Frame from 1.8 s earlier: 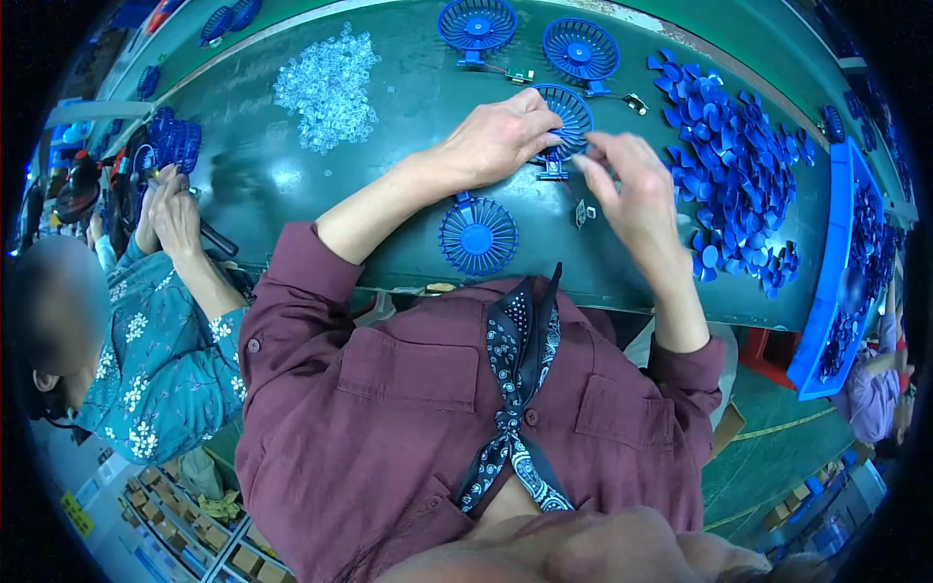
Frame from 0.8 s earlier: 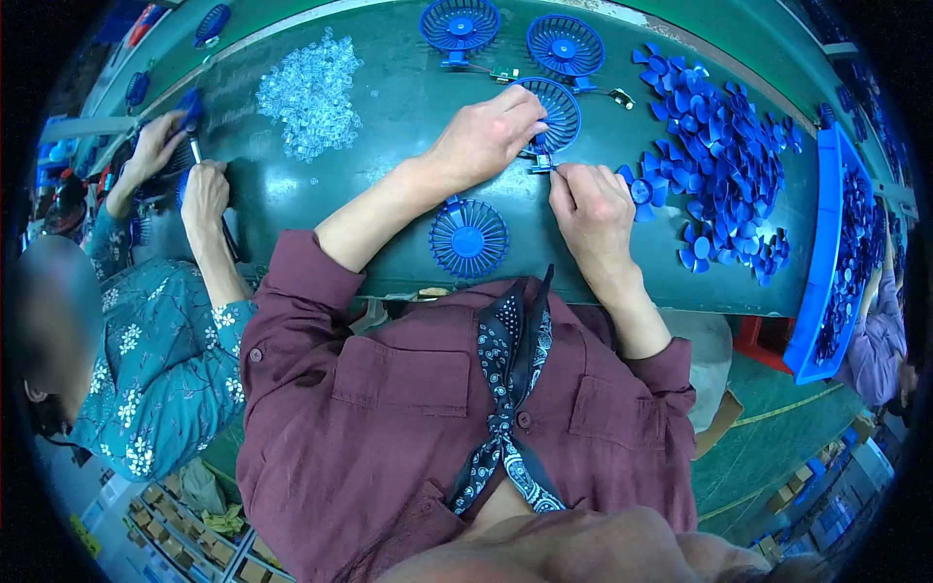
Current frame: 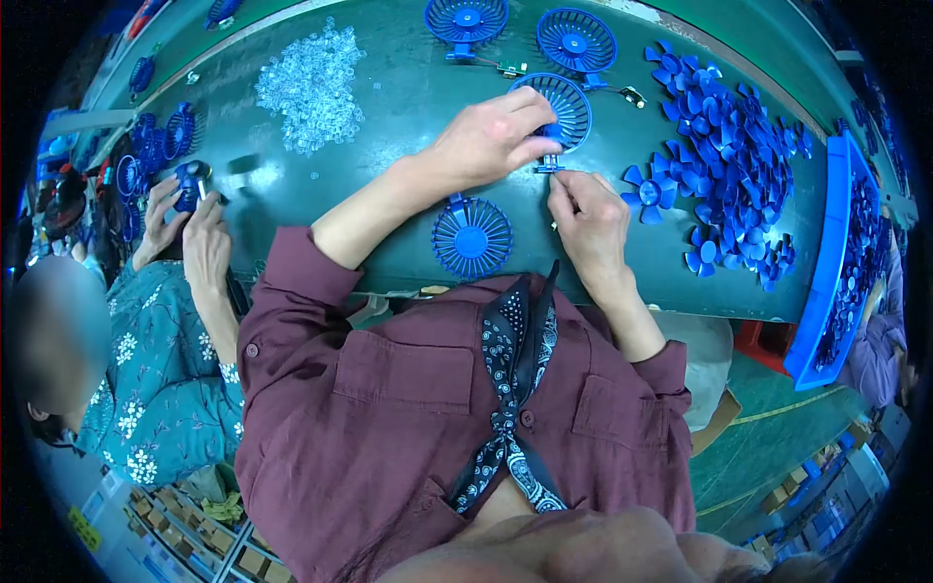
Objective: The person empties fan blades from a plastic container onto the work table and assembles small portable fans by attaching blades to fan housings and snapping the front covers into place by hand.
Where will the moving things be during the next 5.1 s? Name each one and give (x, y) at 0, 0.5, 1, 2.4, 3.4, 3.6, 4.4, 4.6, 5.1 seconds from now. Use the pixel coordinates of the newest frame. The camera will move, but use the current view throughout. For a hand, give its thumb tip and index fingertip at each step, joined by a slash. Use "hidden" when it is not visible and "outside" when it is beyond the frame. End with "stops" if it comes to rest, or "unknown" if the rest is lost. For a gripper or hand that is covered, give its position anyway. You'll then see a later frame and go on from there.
blue fan housing with wired circuit board: (553, 112) (563, 117) (547, 110) (554, 229) (501, 208) (492, 207) (501, 213) (500, 209) (459, 134)
left hand: (548, 150)/(553, 124) (538, 174)/(570, 148) (543, 164)/(575, 142) (548, 253)/(569, 242) (493, 193)/(504, 176) (488, 176)/(503, 167) (482, 155)/(501, 143) (479, 146)/(499, 137) (438, 84)/(450, 82)
right hand: (555, 183)/(561, 186) (559, 183)/(563, 185) (584, 189)/(594, 173) (556, 275)/(557, 235) (547, 205)/(547, 195) (542, 189)/(544, 179) (550, 170)/(553, 168) (545, 160)/(549, 151) (471, 187)/(460, 111)

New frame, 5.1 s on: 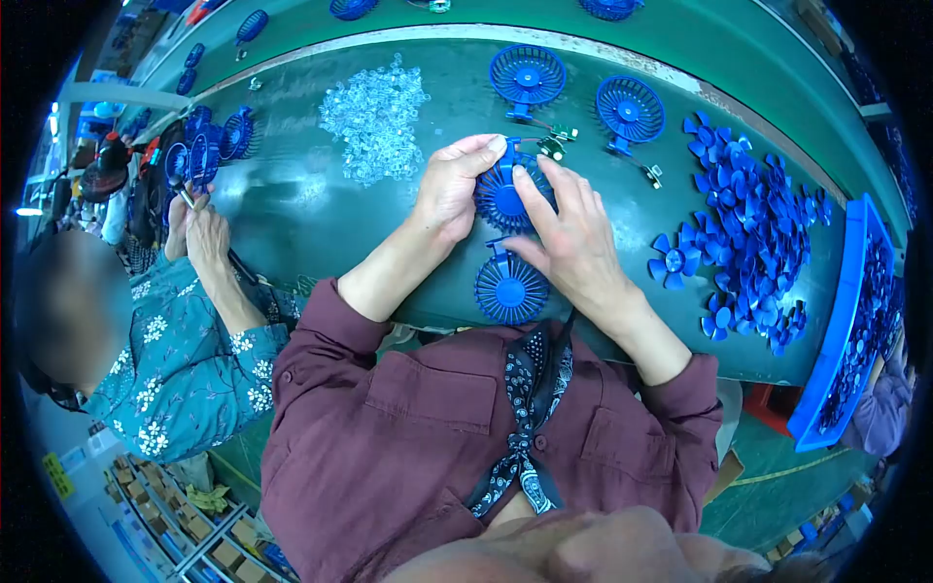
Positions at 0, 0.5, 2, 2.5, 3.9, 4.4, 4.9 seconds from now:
blue fan housing with wired circuit board: (513, 192) (491, 194) (487, 203) (489, 195) (483, 175) (494, 159) (494, 159)
blue fan housing with wired circuit board: hidden hidden (685, 48) (685, 48) (685, 48) (685, 48) (759, 64)
left hand: (499, 143)/(508, 141) (474, 149)/(471, 139) (484, 242)/(481, 210) (476, 202)/(461, 175) (446, 219)/(428, 188) (453, 153)/(449, 120) (576, 14)/outside
right hand: (517, 242)/(518, 175) (501, 226)/(496, 165) (539, 240)/(541, 208) (507, 237)/(518, 170) (510, 181)/(508, 164) (644, 153)/(649, 128) (754, 85)/(746, 78)

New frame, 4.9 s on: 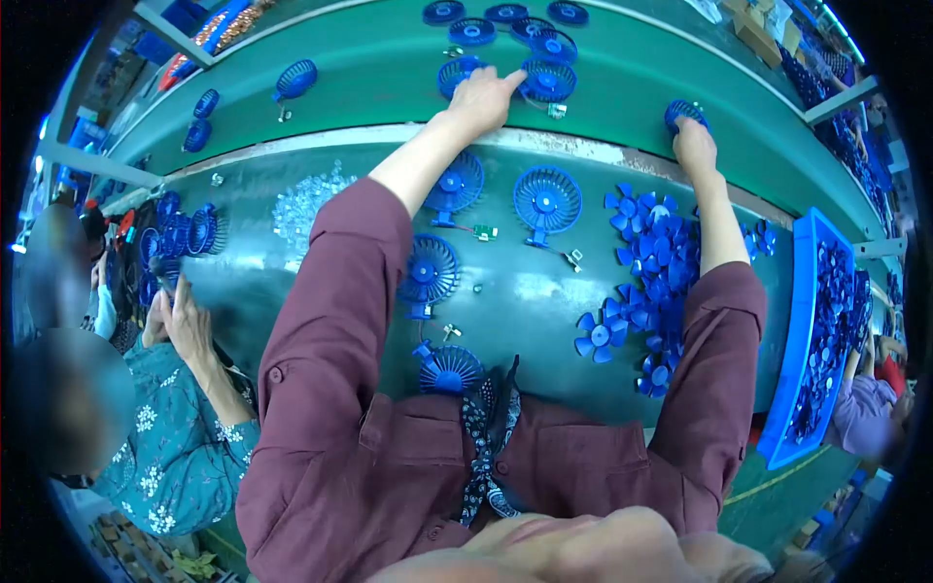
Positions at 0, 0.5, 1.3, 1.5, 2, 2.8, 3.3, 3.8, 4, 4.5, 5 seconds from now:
blue fan housing with wired circuit board: (424, 270) (424, 270) (478, 255) (527, 282) (403, 330) (356, 331) (409, 381) (440, 382) (439, 384) (434, 387) (438, 397)
blue fan housing with wired circuit board: (685, 118) (575, 271) (562, 307) stops
blue fan housing with wired circuit board: (462, 79) (394, 117) (317, 282) (407, 257) (418, 268) stops
blue fan housing with wired circuit board: (547, 80) (481, 90) (374, 247) (480, 265) (494, 288) stops
left hand: (500, 98)/(519, 76) (443, 109)/(445, 103) (344, 297)/(356, 282) (426, 290)/(446, 274) (379, 330)/(387, 307) (342, 341)/(331, 318) (398, 376)/(396, 360) (419, 382)/(425, 364) (420, 383)/(424, 365) (416, 390)/(416, 374) (429, 393)/(426, 383)
right hand: (684, 134)/(676, 128) (601, 305)/(592, 290) (499, 303)/(502, 289) (539, 331)/(546, 319) (404, 355)/(405, 342) (353, 239)/(357, 231) (426, 387)/(424, 380) (461, 385)/(454, 375) (459, 389)/(452, 379) (460, 409)/(451, 388) (455, 416)/(448, 401)

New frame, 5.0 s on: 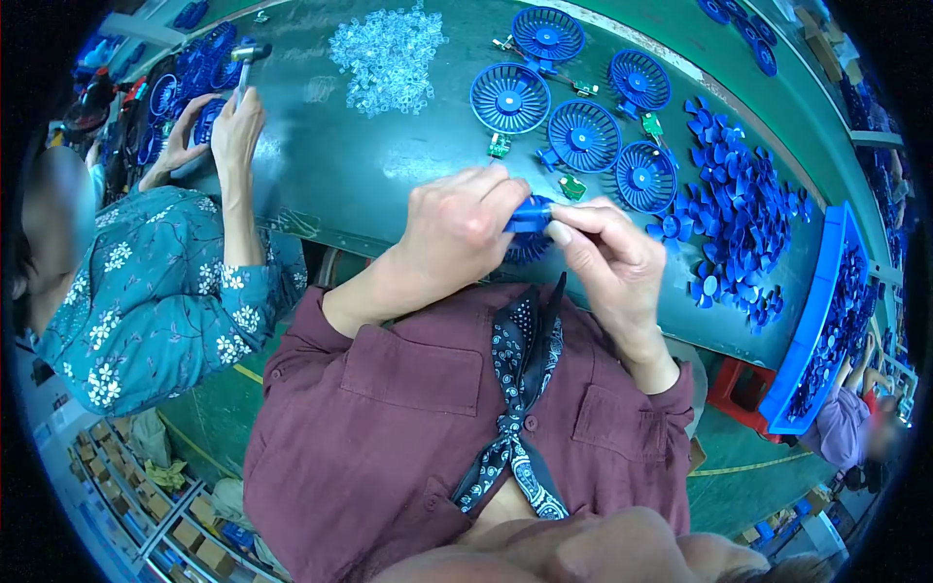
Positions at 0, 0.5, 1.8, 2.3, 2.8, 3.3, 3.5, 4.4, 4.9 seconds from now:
blue fan housing with wired circuit board: (528, 216) (552, 265) outside (636, 1) (675, 33) (700, 75) (688, 71) (803, 65) (803, 65)
blue fan housing with wired circuit board: (644, 176) (644, 176) (644, 176) (644, 176) (644, 176) (644, 176) (644, 176) (644, 176) (681, 145)
blue fan housing with wired circuit board: (639, 79) (639, 79) (639, 79) (639, 79) (639, 79) hidden hidden (650, 94) (694, 74)
blue plastic fan blade: hidden hidden (711, 100) (686, 139) (685, 137) (677, 87) (673, 81) hidden hidden
blue plastic fan blade: hidden hidden hidden hidden hidden hidden hidden (727, 129) (745, 111)
left hand: (513, 213)/(519, 194) (525, 255)/(532, 232) outside outside (648, 36)/(647, 35) (681, 56)/(682, 76) (680, 71)/(672, 72) (650, 76)/(651, 66) (694, 59)/(676, 64)
right hand: (556, 232)/(552, 209) (557, 239)/(560, 223) (716, 109)/(712, 114) (693, 141)/(695, 128) (689, 147)/(696, 123) (680, 107)/(696, 89) (670, 93)/(684, 72) (730, 131)/(737, 119) (746, 121)/(763, 102)

